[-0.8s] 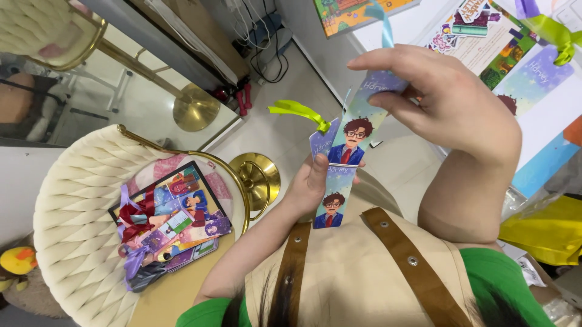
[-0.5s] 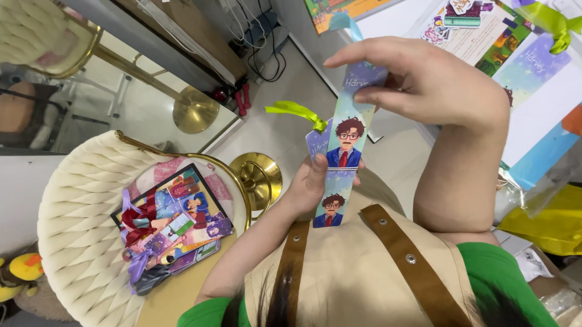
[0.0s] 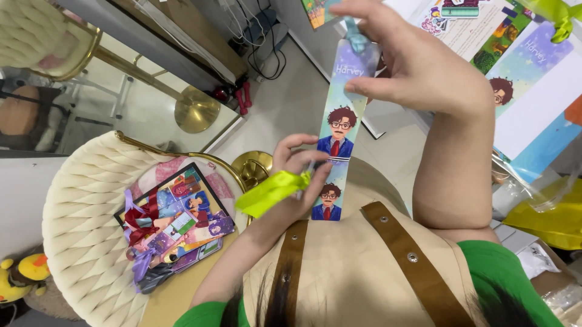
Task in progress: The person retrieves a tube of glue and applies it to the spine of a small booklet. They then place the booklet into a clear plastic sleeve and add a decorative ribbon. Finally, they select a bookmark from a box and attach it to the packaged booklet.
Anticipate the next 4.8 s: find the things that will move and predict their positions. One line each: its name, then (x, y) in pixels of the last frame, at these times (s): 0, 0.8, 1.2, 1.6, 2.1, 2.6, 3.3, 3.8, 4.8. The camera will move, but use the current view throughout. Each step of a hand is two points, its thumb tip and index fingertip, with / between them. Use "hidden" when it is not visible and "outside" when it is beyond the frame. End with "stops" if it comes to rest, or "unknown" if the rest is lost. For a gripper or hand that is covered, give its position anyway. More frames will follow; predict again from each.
Harvey bookmark with blue ribbon: (346, 100) (357, 96) (362, 99) (361, 103) (335, 113) (323, 120) (311, 159) (313, 168) (310, 168)
Harvey bookmark with lime-green ribbon: (305, 180) (304, 172) (317, 167) (331, 177) (319, 176) (310, 171) (301, 169) (293, 179) (277, 182)
Harvey bookmark in clear sleeve: (330, 191) (324, 190) (325, 188) (325, 189) (326, 191) (326, 192) (320, 189) (319, 189) (318, 194)
left hand: (326, 164)/(324, 155) (320, 168)/(322, 158) (323, 165)/(316, 141) (332, 173)/(325, 152) (330, 186)/(323, 156) (318, 178)/(320, 158) (313, 172)/(310, 151) (309, 177)/(308, 159) (304, 178)/(292, 167)
right hand: (346, 84)/(330, 14) (353, 100)/(344, 109) (358, 104)/(348, 114) (357, 109)/(351, 118) (330, 120)/(332, 135) (319, 118)/(316, 88) (316, 143)/(300, 129) (320, 153)/(308, 132) (323, 180)/(340, 171)

